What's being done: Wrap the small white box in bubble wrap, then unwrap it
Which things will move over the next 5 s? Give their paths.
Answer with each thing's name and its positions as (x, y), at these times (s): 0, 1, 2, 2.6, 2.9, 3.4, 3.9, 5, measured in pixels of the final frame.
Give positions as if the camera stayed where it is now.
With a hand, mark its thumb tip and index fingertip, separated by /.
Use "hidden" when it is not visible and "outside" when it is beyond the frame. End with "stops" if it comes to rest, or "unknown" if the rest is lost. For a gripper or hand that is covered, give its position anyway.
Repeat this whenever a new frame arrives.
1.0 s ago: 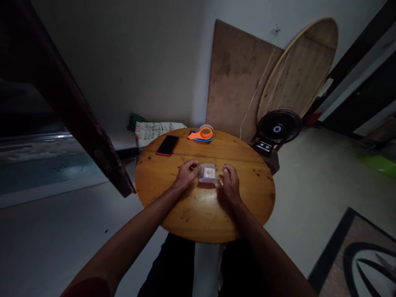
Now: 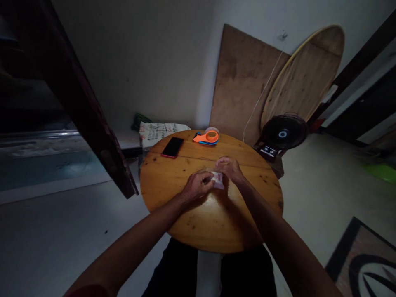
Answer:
right hand: (216, 163)/(217, 166) (219, 184)/(216, 180) (219, 183)/(215, 178) (220, 184)/(218, 176) (219, 183)/(216, 178) (219, 184)/(215, 178) (220, 184)/(216, 179) (219, 185)/(219, 178)

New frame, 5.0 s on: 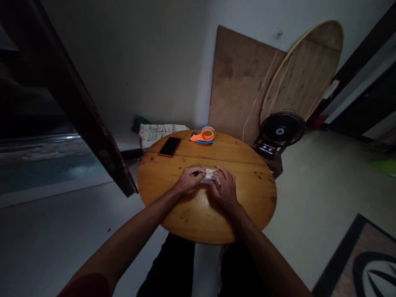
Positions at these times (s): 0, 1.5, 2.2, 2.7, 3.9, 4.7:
left hand: (204, 174)/(205, 175) (200, 168)/(199, 170) (195, 164)/(191, 171) (205, 174)/(203, 174) (206, 179)/(206, 170) (206, 175)/(207, 173)
right hand: (213, 181)/(212, 174) (230, 174)/(226, 172) (227, 175)/(224, 175) (226, 175)/(223, 174) (211, 166)/(213, 170) (220, 154)/(220, 159)

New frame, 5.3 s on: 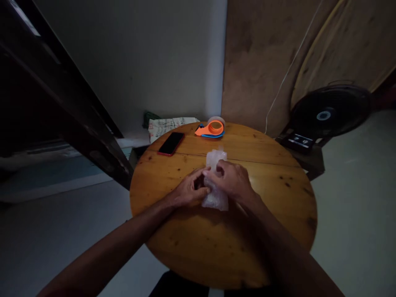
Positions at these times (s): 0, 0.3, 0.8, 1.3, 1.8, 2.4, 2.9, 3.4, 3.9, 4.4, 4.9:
small white box: (215, 194) (217, 189) (212, 184) (211, 183) (210, 182) (211, 183) (209, 182) (209, 181) (210, 183) (208, 184) (213, 191)
bubble wrap sheet: (216, 181) (218, 181) (216, 174) (215, 174) (211, 173) (209, 172) (208, 170) (206, 170) (207, 170) (208, 170) (212, 170)
left hand: (210, 189)/(211, 168) (212, 190)/(211, 168) (207, 177)/(207, 169) (205, 178)/(204, 173) (194, 170)/(191, 169) (187, 166)/(186, 164) (187, 164)/(187, 161) unknown
right hand: (210, 169)/(218, 172) (228, 168)/(226, 169) (233, 164)/(230, 153) (236, 168)/(233, 161) (234, 165)/(232, 160) (235, 163)/(232, 166) (235, 164)/(233, 165) (234, 165)/(233, 162) (235, 164)/(234, 157) (237, 162)/(238, 152) (238, 161)/(236, 158)

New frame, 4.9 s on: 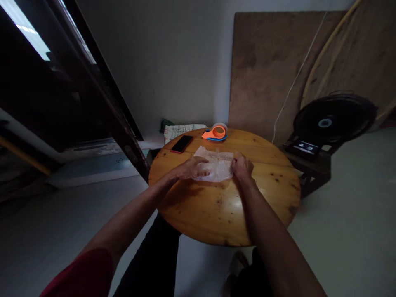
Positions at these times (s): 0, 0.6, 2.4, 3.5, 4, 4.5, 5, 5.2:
small white box: (207, 170) (207, 170) hidden (259, 176) stops
bubble wrap sheet: (213, 165) (209, 178) (204, 175) (203, 174) (211, 176) stops
left hand: (209, 172)/(208, 164) (193, 220)/(194, 218) (212, 187)/(210, 157) (212, 186)/(214, 165) (210, 177)/(212, 165) (204, 173)/(204, 166) (209, 173)/(212, 167) (212, 176)/(212, 164)

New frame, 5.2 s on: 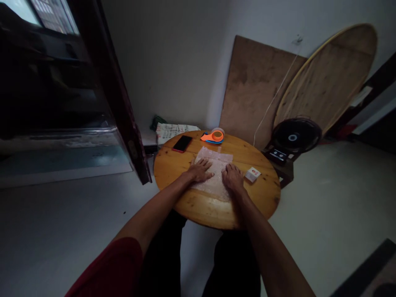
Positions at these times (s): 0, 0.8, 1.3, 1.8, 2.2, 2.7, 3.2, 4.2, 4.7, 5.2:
small white box: (252, 175) (252, 175) (252, 175) (252, 175) (252, 175) (252, 175) (252, 175) (230, 172) (217, 171) (216, 170)
left hand: (215, 174)/(213, 164) (211, 179)/(209, 168) (219, 199)/(220, 185) (217, 199)/(219, 188) (217, 198)/(219, 188) (217, 199)/(219, 190) (225, 205)/(224, 192) (225, 205)/(224, 193) (224, 205)/(224, 192) (210, 191)/(210, 191)

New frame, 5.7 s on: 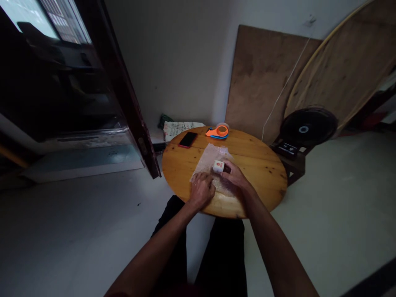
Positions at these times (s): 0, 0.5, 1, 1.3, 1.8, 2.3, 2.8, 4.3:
small white box: (218, 167) (221, 168) (224, 166) (228, 165) (227, 165) (229, 164) (226, 165) (226, 165)
bubble wrap sheet: (214, 169) (216, 170) (219, 163) (220, 161) (221, 161) (219, 162) (218, 163) (212, 162)
left hand: (211, 184)/(214, 181) (206, 186)/(205, 189) (208, 169)/(209, 170) (212, 159)/(214, 160) (219, 165)/(215, 161) (218, 161)/(214, 162) (216, 162)/(212, 163) unknown
right hand: (220, 173)/(219, 164) (223, 168)/(221, 161) (227, 164)/(225, 159) (227, 167)/(226, 158) (227, 166)/(225, 166) (228, 164)/(228, 167) (228, 164)/(229, 166) (218, 169)/(217, 165)

